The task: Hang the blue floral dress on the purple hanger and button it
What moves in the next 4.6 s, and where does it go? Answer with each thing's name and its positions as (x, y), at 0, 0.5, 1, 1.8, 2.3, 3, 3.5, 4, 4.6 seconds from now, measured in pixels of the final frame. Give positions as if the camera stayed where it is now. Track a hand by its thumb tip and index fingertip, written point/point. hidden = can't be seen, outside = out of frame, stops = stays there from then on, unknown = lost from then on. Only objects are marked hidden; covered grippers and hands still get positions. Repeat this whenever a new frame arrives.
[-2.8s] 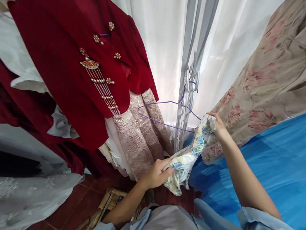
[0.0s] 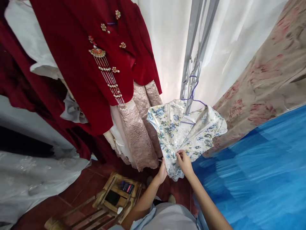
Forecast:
blue floral dress: (182, 134) (180, 136) (176, 140) (179, 143) (183, 139) (177, 137) (166, 158) (193, 167) (188, 149)
left hand: (165, 158)/(175, 157) (172, 163)/(173, 164) (168, 168)/(170, 164) (192, 108)/(191, 114) (198, 102)/(196, 105) (156, 82)/(155, 88) (175, 120)/(174, 125) (181, 166)/(180, 166) (160, 113)/(161, 116)
right hand: (176, 154)/(177, 154) (172, 159)/(175, 162) (178, 130)/(178, 133) (187, 111)/(188, 118) (185, 116)/(186, 122) (173, 150)/(174, 153) (164, 146)/(164, 140) (198, 145)/(199, 154) (228, 146)/(229, 152)

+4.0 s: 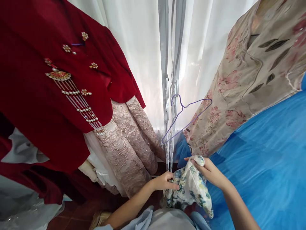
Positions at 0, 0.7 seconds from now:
blue floral dress: (190, 187) (182, 168)
left hand: (178, 187)/(177, 186) (146, 133)/(148, 136)
right hand: (191, 161)/(193, 170) (218, 154)/(220, 160)

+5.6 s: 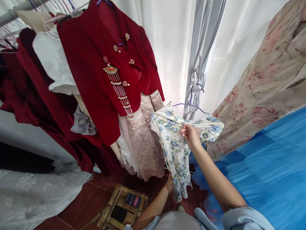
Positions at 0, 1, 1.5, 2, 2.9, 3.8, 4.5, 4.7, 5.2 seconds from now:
blue floral dress: (179, 142) (196, 139) (196, 139) (194, 140) (195, 139) (181, 139) (204, 178) (206, 170) (178, 149)
purple wire hanger: (188, 109) (188, 109) (188, 109) (188, 109) (188, 109) (175, 110) (183, 113) stops
left hand: (179, 177)/(177, 175) (186, 152)/(186, 150) (189, 151)/(189, 153) (181, 138)/(182, 135) (203, 117)/(203, 120) (149, 100)/(149, 108) (192, 174)/(187, 175) (177, 158)/(172, 158) (163, 139)/(159, 138)
right hand: (184, 124)/(184, 129) (187, 151)/(189, 158) (191, 139)/(190, 144) (193, 118)/(190, 125) (196, 125)/(196, 133) (175, 149)/(173, 146) (214, 173)/(219, 175) (237, 151)/(241, 154) (199, 115)/(197, 114)

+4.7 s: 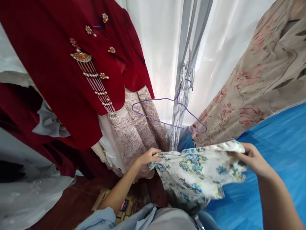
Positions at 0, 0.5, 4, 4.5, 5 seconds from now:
blue floral dress: (194, 174) (164, 153) (171, 137) (175, 135) (176, 139)
left hand: (164, 162)/(159, 161) (147, 143)/(143, 141) unknown
right hand: (225, 154)/(228, 156) (188, 115)/(186, 114) (166, 164)/(164, 161) (173, 155)/(171, 153) (170, 155)/(173, 156)

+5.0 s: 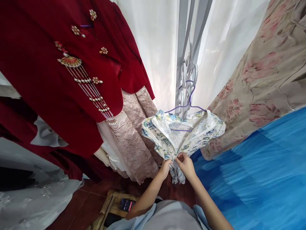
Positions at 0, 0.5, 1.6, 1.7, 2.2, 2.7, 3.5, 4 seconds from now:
blue floral dress: (180, 141) (181, 142) (179, 140) (177, 141) (183, 148) (182, 147) (184, 147) (173, 162)
right hand: (175, 157)/(177, 158) (176, 162)/(178, 163) (182, 107)/(182, 112) (183, 112)/(181, 118) (187, 125)/(186, 135) (185, 124)/(182, 132) (178, 163)/(177, 170) (169, 172)/(172, 162)

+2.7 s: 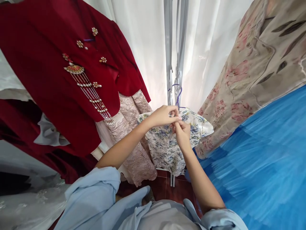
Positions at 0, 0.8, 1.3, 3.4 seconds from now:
blue floral dress: (171, 142) (175, 143) (165, 158) (181, 159)
left hand: (179, 116)/(177, 118) (178, 106)/(174, 109) (160, 123)/(160, 134) (151, 121)/(153, 123)
right hand: (174, 121)/(171, 129) (171, 161)/(171, 167) (163, 169)/(166, 160) (220, 152)/(222, 153)

